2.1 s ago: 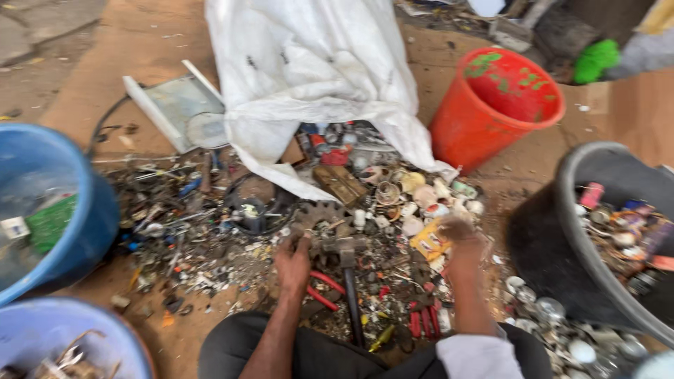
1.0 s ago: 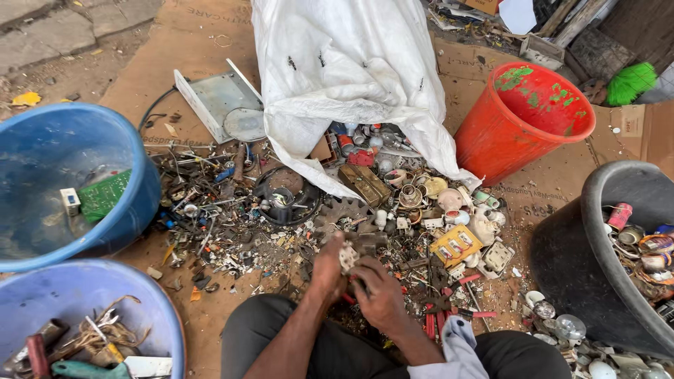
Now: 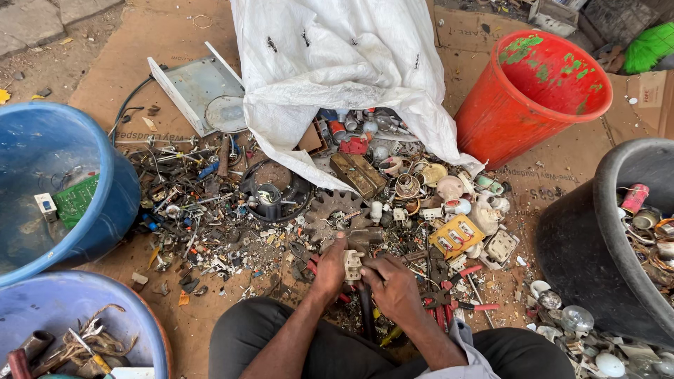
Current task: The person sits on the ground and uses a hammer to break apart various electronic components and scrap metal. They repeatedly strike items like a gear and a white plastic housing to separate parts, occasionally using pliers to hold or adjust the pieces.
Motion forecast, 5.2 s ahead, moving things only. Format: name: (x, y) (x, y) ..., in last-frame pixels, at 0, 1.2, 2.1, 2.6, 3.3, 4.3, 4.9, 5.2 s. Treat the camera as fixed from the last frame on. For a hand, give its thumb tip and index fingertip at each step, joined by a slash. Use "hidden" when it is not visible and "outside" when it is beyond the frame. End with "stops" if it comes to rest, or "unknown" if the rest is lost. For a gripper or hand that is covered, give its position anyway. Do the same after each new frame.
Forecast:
left hand: (337, 235)/(361, 252) (332, 235)/(351, 247) (370, 261)/(365, 278) (357, 245)/(359, 266) (350, 239)/(356, 257) (343, 237)/(356, 257) (350, 242)/(356, 265) (339, 237)/(349, 259)
right hand: (364, 274)/(363, 264) (359, 274)/(361, 271) (364, 282)/(366, 297) (366, 269)/(362, 278) (366, 264)/(364, 265) (378, 265)/(377, 262) (364, 287)/(360, 289) (357, 282)/(351, 277)

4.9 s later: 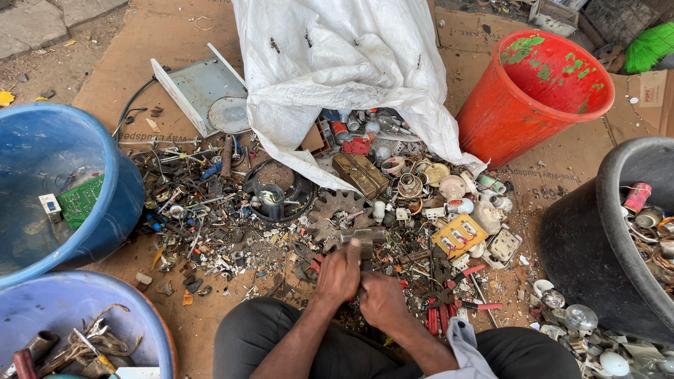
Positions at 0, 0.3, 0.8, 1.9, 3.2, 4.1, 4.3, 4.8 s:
white plastic electrical socket: (352, 256) (351, 256) (351, 256) (345, 254) (320, 243) (329, 236) stops
hammer with dark handle: (366, 267) (366, 267) (366, 267) (366, 267) (372, 302) (351, 255) (349, 258) (344, 253)
left hand: (351, 241)/(358, 264) (341, 236)/(350, 258) (338, 232)/(350, 254) (333, 230)/(349, 245) (320, 251)/(312, 228) (334, 251)/(314, 227) stops
right hand: (365, 285)/(361, 287) (358, 280)/(353, 275) (357, 272)/(356, 270) (377, 257)/(366, 257) (358, 280)/(360, 273) (357, 262)/(365, 236) (353, 261)/(360, 237) (354, 260)/(360, 237)

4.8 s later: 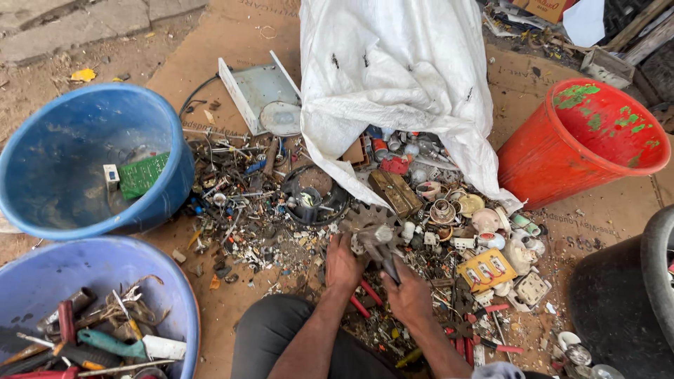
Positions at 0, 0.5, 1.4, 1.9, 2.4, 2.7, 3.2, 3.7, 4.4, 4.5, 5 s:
white plastic electrical socket: (358, 243) (362, 240) (363, 245) (364, 243) (396, 272) (394, 275) (397, 272) (401, 271) (396, 268) stops
hammer with dark handle: (385, 259) (401, 258) (400, 268) (409, 271) (438, 282) stops
left hand: (364, 257)/(348, 230) (367, 258)/(348, 232) (367, 261)/(349, 230) (366, 253)/(356, 234) (395, 281)/(394, 261) (386, 255)/(387, 262) (370, 244)/(377, 254) (391, 274)/(389, 262) (382, 262)/(380, 256) (384, 263)/(383, 258) (387, 260)/(382, 256)
right hand: (385, 270)/(392, 248) (392, 269)/(402, 249) (392, 272)/(396, 261) (400, 279)/(410, 270) (409, 259)/(394, 260) (410, 256)/(393, 259) (412, 257)/(395, 255) (403, 262)/(397, 256) (401, 261)/(396, 257) (399, 263)/(394, 259) (397, 271)/(392, 256)

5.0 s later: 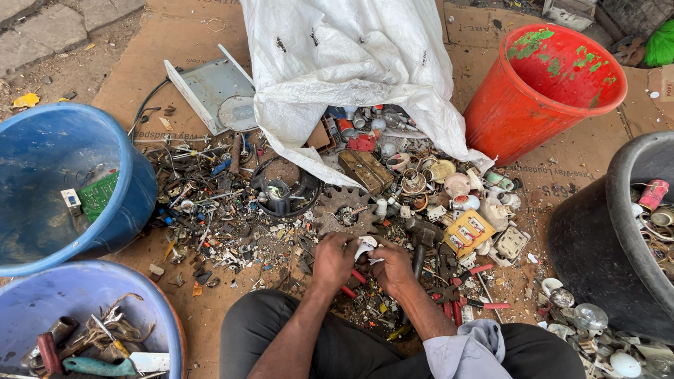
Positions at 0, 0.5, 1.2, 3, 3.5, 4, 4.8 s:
white plastic electrical socket: (365, 247) (374, 253) (388, 255) hidden hidden hidden hidden
small metal socket terminal: hidden hidden hidden (335, 256) (355, 265) (363, 252) hidden
left hand: (358, 241)/(354, 238) (366, 251)/(365, 246) (319, 220)/(318, 221) (328, 241)/(344, 236) (354, 251)/(357, 243) (357, 247)/(356, 240) (327, 229)/(327, 224)
right hand: (371, 250)/(365, 236) (381, 245)/(369, 235) (391, 243)/(382, 236) outside (360, 266)/(359, 259) (372, 256)/(371, 252) (368, 240)/(361, 232)

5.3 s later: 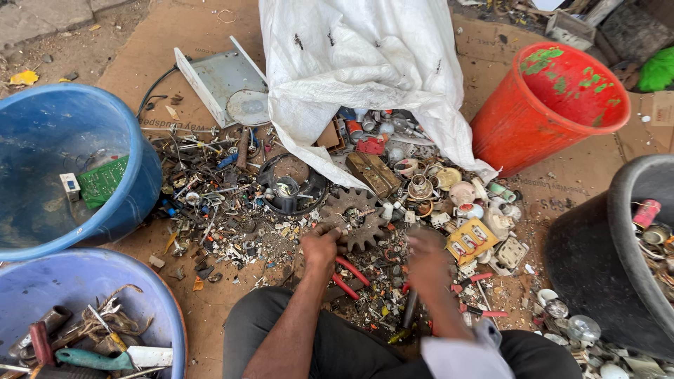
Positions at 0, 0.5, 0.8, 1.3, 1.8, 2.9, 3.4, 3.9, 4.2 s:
hammer with dark handle: (413, 295) (413, 295) (423, 293) (418, 272) (375, 245) (396, 268) stops
small metal socket terminal: hidden hidden hidden hidden hidden (381, 267) (388, 303) hidden hidden
left hand: (338, 231)/(336, 226) (335, 235)/(331, 232) (327, 239)/(321, 236) (328, 238)/(325, 233) (330, 239)/(325, 233) (381, 263)/(381, 259) (396, 302)/(401, 295) (434, 323)/(436, 314) (495, 369)/(498, 356)

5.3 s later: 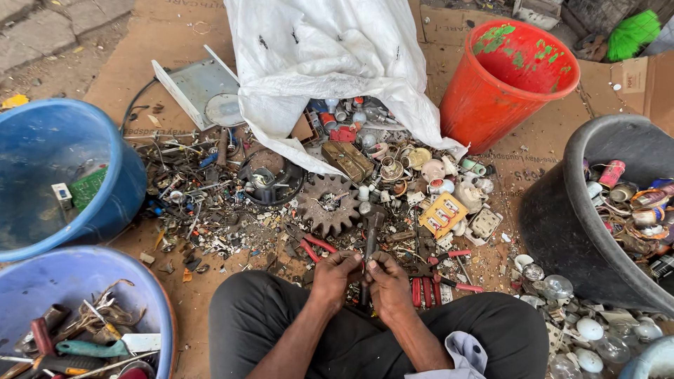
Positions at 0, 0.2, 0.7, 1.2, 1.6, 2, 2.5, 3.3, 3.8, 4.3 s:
small yellow screwdriver: (378, 311) (378, 311) (378, 311) hidden hidden hidden (373, 263) (352, 251) (357, 256) (357, 254)
small metal socket terminal: (364, 260) (360, 261) (359, 262) (357, 260) (358, 256) hidden hidden (329, 236) (335, 240) (334, 241)
left hand: (356, 255)/(360, 255) (355, 253)/(357, 252) (356, 258)/(356, 257) (354, 257)/(352, 252) (351, 251)/(353, 250) (312, 231)/(314, 229) (319, 236)/(322, 233) (327, 236)/(329, 236) (333, 238)/(337, 238) (331, 240)/(334, 242)
right hand: (370, 262)/(370, 259) (364, 261)/(364, 258) (362, 263)/(361, 268) (360, 263)/(358, 264) (362, 255)/(357, 253) (386, 296)/(386, 296) (380, 279)/(375, 263) (355, 259)/(351, 252) (360, 264)/(360, 254) (360, 261)/(361, 247)

